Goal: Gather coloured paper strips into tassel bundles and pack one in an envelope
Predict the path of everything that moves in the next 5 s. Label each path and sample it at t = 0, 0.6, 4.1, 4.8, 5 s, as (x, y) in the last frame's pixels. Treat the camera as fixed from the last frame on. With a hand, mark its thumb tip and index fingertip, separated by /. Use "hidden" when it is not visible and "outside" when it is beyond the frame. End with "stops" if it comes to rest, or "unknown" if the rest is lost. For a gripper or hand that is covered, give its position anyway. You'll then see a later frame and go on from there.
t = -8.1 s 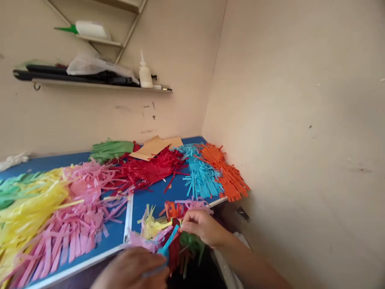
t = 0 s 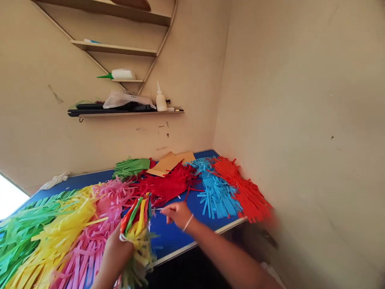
multicoloured paper tassel bundle with white string: (137, 237) (175, 230) (205, 218) stops
white card envelope with barcode: hidden hidden (182, 237) (172, 250) (173, 243)
left hand: (139, 224)/(138, 215) (167, 212)/(162, 203) (149, 252)/(157, 236) (170, 226)/(170, 216) (172, 223)/(169, 206)
right hand: (159, 204)/(156, 211) (174, 210)/(172, 205) (197, 209)/(207, 216) (171, 204)/(168, 205) (172, 197)/(168, 197)

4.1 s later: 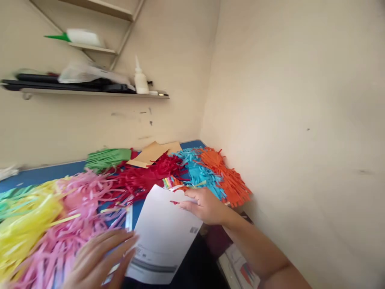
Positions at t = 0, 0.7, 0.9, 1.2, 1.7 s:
white card envelope with barcode: (164, 237) (153, 250) (154, 243) (161, 251) (153, 255)
left hand: (125, 256)/(135, 238) (151, 225)/(152, 215) (153, 222)/(150, 204) (150, 221)/(148, 216) (151, 223)/(146, 236)
right hand: (181, 205)/(191, 212) (152, 202)/(149, 203) (154, 194)/(149, 194) (151, 198)/(149, 196) (150, 236)/(151, 224)

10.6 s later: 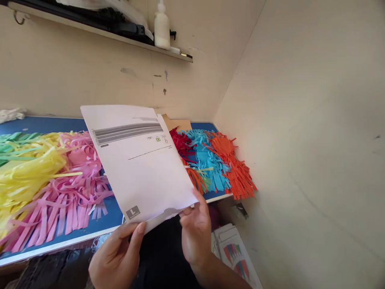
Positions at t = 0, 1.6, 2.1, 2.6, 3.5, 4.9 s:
white card envelope with barcode: (141, 169) (133, 156) (130, 164) (161, 165) (166, 228) (146, 226)
left hand: (140, 224)/(138, 222) (145, 237)/(144, 237) (150, 242)/(150, 241) (148, 233)/(146, 221) (147, 208)/(148, 206) (122, 195)/(132, 201)
right hand: (183, 213)/(193, 188) (178, 213)/(193, 186) (174, 210)/(192, 187) (175, 205)/(193, 185) unknown

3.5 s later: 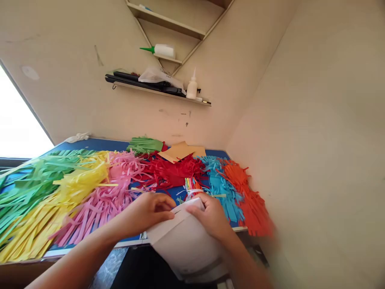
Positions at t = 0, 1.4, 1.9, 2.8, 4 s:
white card envelope with barcode: (188, 241) (170, 238) (174, 236) (179, 248) (178, 237)
left hand: (175, 219)/(174, 219) (157, 206)/(159, 214) (155, 221)/(156, 215) (174, 227)/(168, 233) (157, 222)/(156, 220)

